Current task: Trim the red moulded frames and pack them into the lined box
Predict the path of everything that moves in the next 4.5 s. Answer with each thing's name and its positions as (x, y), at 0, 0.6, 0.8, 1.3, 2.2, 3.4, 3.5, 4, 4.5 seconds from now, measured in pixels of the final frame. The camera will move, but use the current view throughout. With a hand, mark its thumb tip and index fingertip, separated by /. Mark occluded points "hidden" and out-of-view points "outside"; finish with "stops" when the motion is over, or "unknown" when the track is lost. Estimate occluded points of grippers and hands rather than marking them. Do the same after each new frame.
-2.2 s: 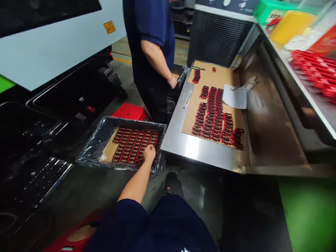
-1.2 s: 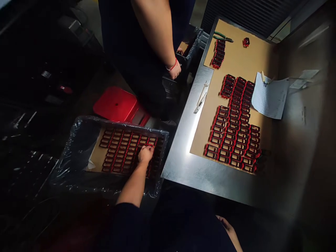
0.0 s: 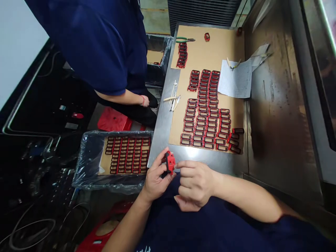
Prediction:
red and black moulded frame: (170, 162) (164, 166) (162, 164) (159, 163) (157, 162) (145, 148) stops
small metal trimming blade: (177, 170) (168, 171) (165, 169) (162, 167) (161, 166) hidden hidden (198, 190) (199, 193)
left hand: (174, 172)/(175, 170) (166, 174)/(169, 170) (164, 172)/(167, 169) (160, 171)/(163, 165) (159, 171)/(162, 166) (149, 148)/(145, 148) (149, 148)/(145, 149) (150, 148)/(146, 148) (150, 149)/(148, 149)
right hand: (178, 199)/(190, 195) (164, 195)/(174, 187) (162, 193)/(173, 186) (160, 190)/(171, 182) (159, 189)/(170, 181) (197, 185)/(206, 196) (197, 185)/(205, 196) (194, 188)/(203, 199) (194, 192)/(203, 202)

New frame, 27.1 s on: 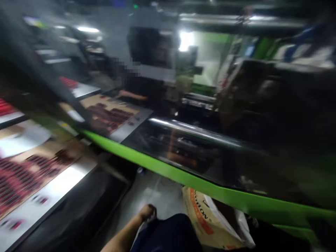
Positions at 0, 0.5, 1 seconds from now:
left hand: (162, 205)/(159, 205) (115, 228)/(113, 230) (18, 237)/outside

